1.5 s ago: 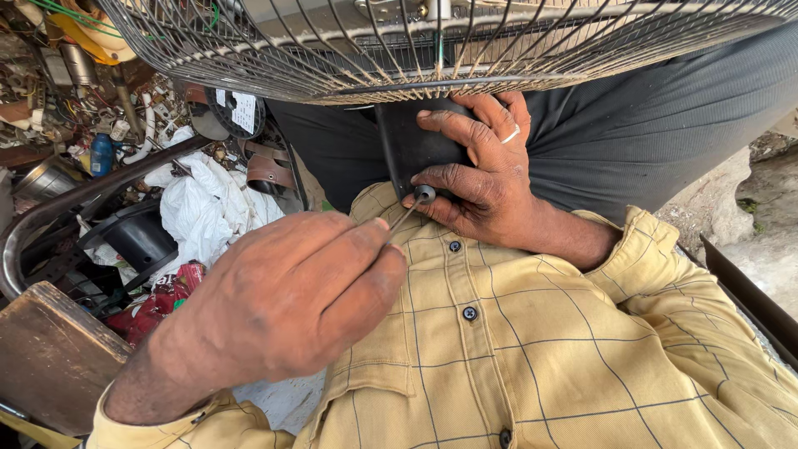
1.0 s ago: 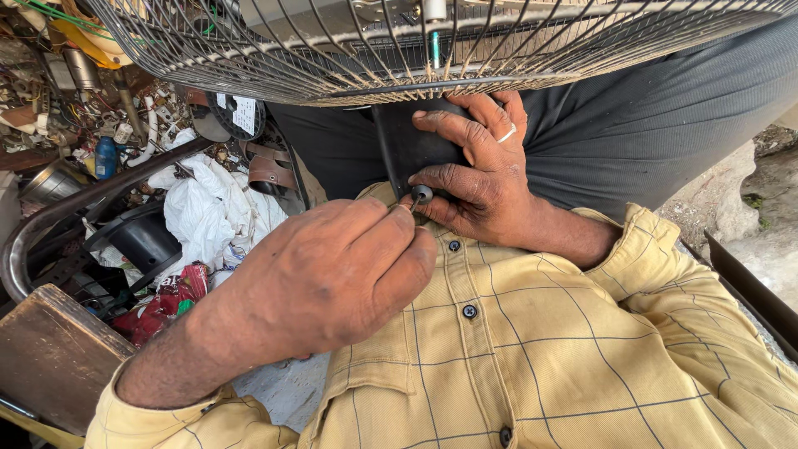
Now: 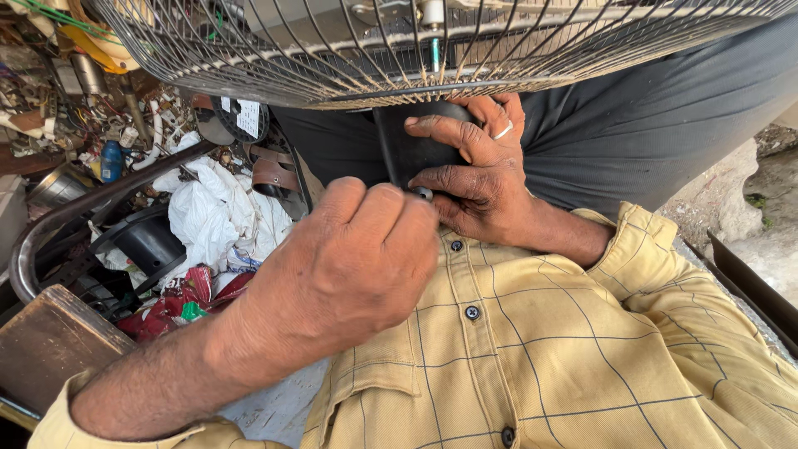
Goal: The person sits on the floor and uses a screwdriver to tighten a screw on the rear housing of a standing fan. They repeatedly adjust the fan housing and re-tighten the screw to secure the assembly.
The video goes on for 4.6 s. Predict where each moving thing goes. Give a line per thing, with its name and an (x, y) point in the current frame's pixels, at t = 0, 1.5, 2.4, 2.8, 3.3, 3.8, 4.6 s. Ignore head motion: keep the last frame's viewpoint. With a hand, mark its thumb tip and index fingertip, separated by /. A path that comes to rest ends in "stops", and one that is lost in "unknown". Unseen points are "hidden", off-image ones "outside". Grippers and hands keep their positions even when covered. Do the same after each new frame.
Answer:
left hand: (403, 251)/(386, 255) (389, 241)/(391, 226) (416, 257)/(402, 250) (427, 258)/(417, 250) (421, 253)/(409, 242) (417, 228)/(396, 219) (416, 241)/(410, 230)
right hand: (415, 208)/(412, 184) (412, 205)/(416, 182) (413, 205)/(413, 178) (414, 198)/(411, 178) (414, 201)/(415, 178) (413, 198)/(414, 176) (415, 188)/(412, 169)

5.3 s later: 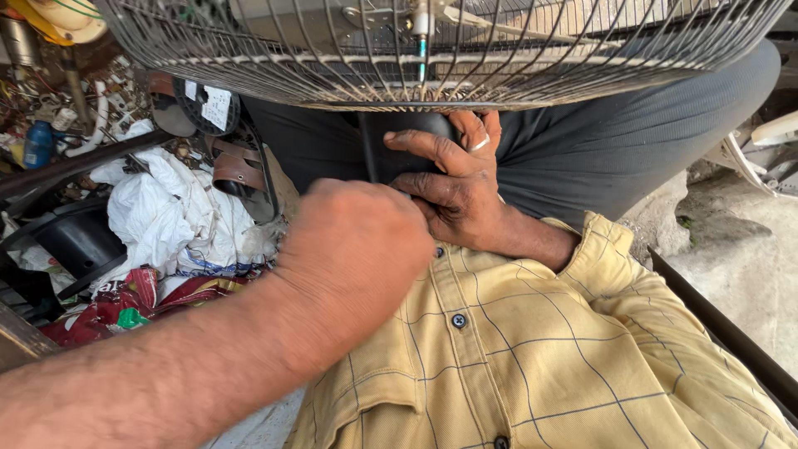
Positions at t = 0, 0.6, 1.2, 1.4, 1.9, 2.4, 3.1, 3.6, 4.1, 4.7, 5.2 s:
left hand: (385, 250)/(382, 241) (399, 235)/(398, 214) (397, 223)/(391, 211) (385, 255)/(377, 246) (387, 254)/(378, 239) (395, 242)/(390, 218) (413, 253)/(419, 246) (391, 240)/(380, 243) (410, 255)/(395, 258) (408, 266)/(392, 262) (402, 239)/(407, 211)

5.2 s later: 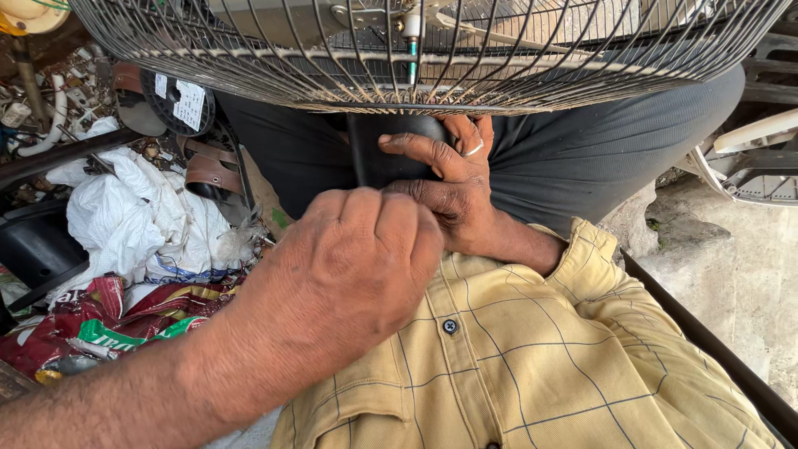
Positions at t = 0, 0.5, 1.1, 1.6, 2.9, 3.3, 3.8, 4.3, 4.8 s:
standing fan with wire grille and black motor housing: (405, 87) (405, 84) (403, 76) (397, 71) (358, 68) (364, 71) (361, 69) (388, 64) (395, 69)
blue-handled screwdriver: hidden hidden hidden (212, 164) hidden (235, 204) stops
left hand: (399, 248)/(404, 219) (401, 267)/(388, 262) (401, 235)/(391, 231) (191, 169)/(177, 158) (417, 234)/(308, 117) (414, 232)/(335, 112) (397, 220)/(350, 106) (390, 217)/(351, 117) (372, 223)/(346, 122)
right hand: (387, 210)/(385, 190) (388, 212)/(390, 191) (392, 200)/(391, 185) (384, 216)/(393, 179) (389, 207)/(368, 175) (382, 203)/(361, 181) (392, 203)/(364, 191) (380, 211)/(366, 174) (467, 163)/(462, 128)

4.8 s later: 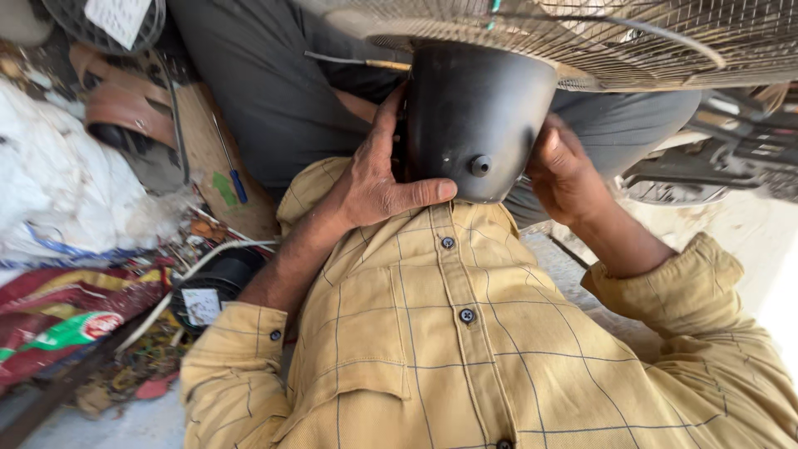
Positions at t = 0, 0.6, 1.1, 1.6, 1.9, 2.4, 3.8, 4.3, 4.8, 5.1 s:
standing fan with wire grille and black motor housing: (486, 35) (472, 62) (476, 61) (480, 59) (496, 49) (489, 44) (481, 53) (474, 52) (481, 39) (483, 46)
blue-handled screwdriver: (229, 162) hidden hidden hidden hidden hidden hidden hidden (232, 162) (190, 119)
left hand: (445, 193)/(404, 82) (433, 202)/(401, 104) (453, 190)/(457, 161) (449, 173)/(444, 162) (458, 162)/(457, 149) (453, 161)/(435, 141) (457, 180)/(465, 152) (209, 104)/(193, 90) (238, 144)/(226, 129) (188, 146)/(162, 125)
right hand: (554, 141)/(511, 109) (517, 152)/(452, 104) (488, 157)/(453, 101) (473, 161)/(455, 100) (487, 153)/(464, 92) (491, 137)/(457, 95) (512, 126)/(453, 88) (499, 136)/(463, 82) (507, 132)/(471, 86) (521, 138)/(495, 79)

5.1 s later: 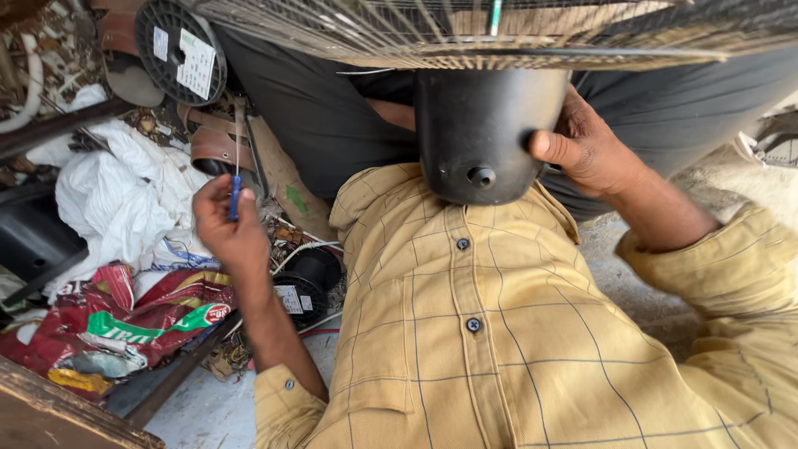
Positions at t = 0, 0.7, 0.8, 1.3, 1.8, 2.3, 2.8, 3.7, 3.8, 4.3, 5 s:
standing fan with wire grille and black motor housing: (494, 45) (496, 45) (497, 44) (492, 43) (485, 53) (491, 53) (483, 58) (479, 64) (479, 64) (480, 56) outside
blue-handled screwdriver: (237, 165) (385, 227) (396, 239) (443, 217) (473, 217) (496, 243) (485, 228) (478, 212) (479, 212) hidden hidden
left hand: (244, 183)/(223, 169) (364, 243)/(356, 232) (378, 254)/(373, 246) (416, 269)/(431, 231) (438, 270)/(460, 235) (466, 296)/(485, 263) (466, 277)/(477, 250) (479, 260)/(466, 264) (479, 260)/(468, 262) (481, 250)/(469, 244) (500, 242)/(490, 210)
right hand: (542, 145)/(522, 73) (471, 195)/(484, 167) (465, 197)/(485, 169) (450, 185)/(467, 168) (436, 186)/(457, 169) (436, 191)/(458, 177) (435, 190)/(455, 175) (430, 198)/(452, 177) (430, 199)/(452, 179) (454, 195)/(457, 168) (465, 180)/(468, 154)

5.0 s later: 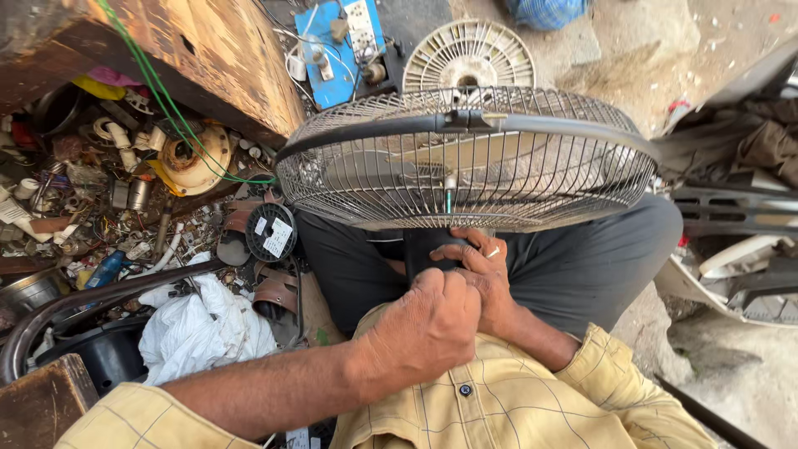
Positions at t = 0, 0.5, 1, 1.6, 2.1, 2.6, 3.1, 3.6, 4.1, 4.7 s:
standing fan with wire grille and black motor housing: (454, 193) (452, 190) (455, 189) (454, 190) (452, 196) (457, 191) (440, 213) stops
left hand: (450, 319)/(442, 298) (458, 337)/(449, 319) (464, 335)/(462, 316) (483, 329)/(476, 318) (463, 312)/(471, 288) (461, 302)/(458, 275) (467, 308)/(452, 288) (472, 310)/(454, 286) (473, 310)/(454, 286) (470, 307)/(457, 280)
right hand: (439, 296)/(439, 278) (440, 295)/(437, 280) (446, 288)/(443, 275) (455, 279)/(449, 252) (476, 306)/(486, 254) (461, 321)/(434, 300) (463, 315)/(451, 297) (455, 318)/(441, 288) (463, 326)/(441, 286) (475, 323)/(445, 302)

